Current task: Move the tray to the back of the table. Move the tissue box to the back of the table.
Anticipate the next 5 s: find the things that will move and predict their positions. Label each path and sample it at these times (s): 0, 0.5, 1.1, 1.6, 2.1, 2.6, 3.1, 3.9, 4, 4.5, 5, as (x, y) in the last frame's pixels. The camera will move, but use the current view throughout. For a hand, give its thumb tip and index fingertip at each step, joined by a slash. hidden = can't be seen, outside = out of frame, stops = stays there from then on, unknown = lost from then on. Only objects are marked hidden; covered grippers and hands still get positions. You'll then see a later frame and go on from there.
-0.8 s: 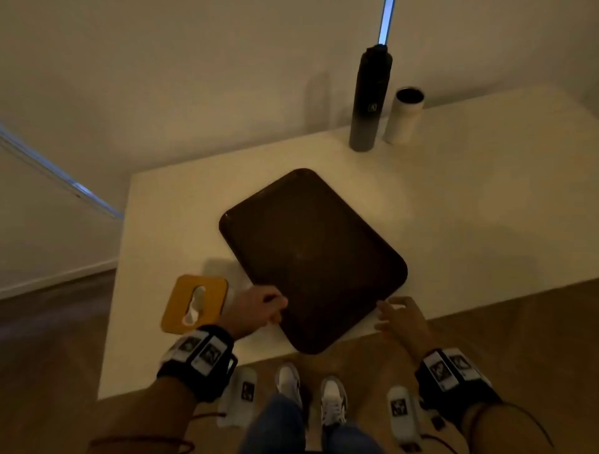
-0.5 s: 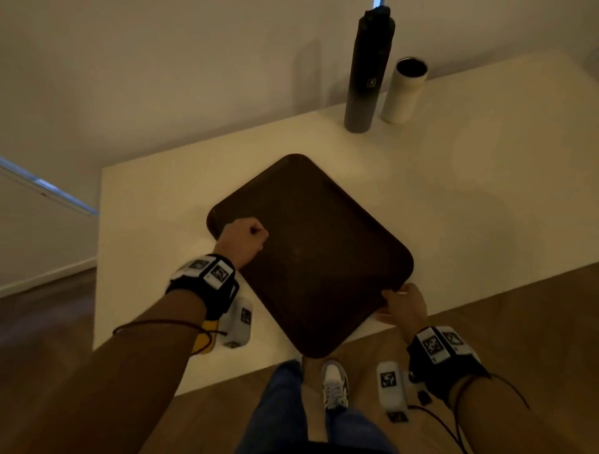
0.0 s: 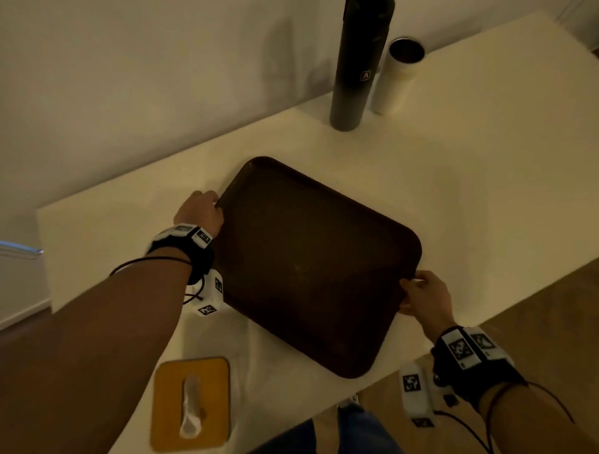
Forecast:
dark brown tray: (309, 262) (273, 210) (251, 188) (250, 182) (252, 183) (256, 180) stops
tissue box with orange lid: (191, 404) (191, 404) (191, 404) (191, 404) (191, 404) (191, 404) (191, 404) (158, 337) (138, 318) (71, 227) (69, 212)
left hand: (219, 208)/(216, 201) (172, 218)/(174, 213) (160, 226)/(155, 209) (160, 219)/(153, 204) (160, 219)/(154, 201) (150, 255)/(147, 252) (136, 417)/(147, 418) (100, 392)/(117, 382) (78, 365)/(95, 360) outside/(19, 251) (5, 229)/(20, 233)
right hand: (403, 280)/(406, 274) (363, 193)/(365, 179) (326, 141)/(327, 134) (324, 134)/(328, 126) (321, 132)/(327, 124) (294, 191)/(294, 178) (231, 361)/(229, 340) (183, 325)/(177, 313) (158, 304)/(156, 293) (73, 210)/(82, 207) (66, 190)/(77, 192)

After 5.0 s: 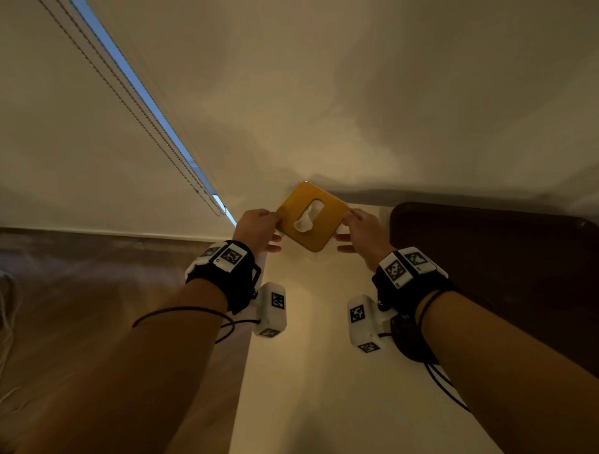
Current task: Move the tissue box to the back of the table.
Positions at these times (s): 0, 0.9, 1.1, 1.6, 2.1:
left hand: (279, 216)/(282, 223) (280, 207)/(287, 207) (279, 210)/(283, 210) stops
right hand: (345, 209)/(338, 209) (333, 233)/(336, 218) (335, 226)/(334, 211) (337, 220)/(331, 204) (337, 219)/(331, 202)

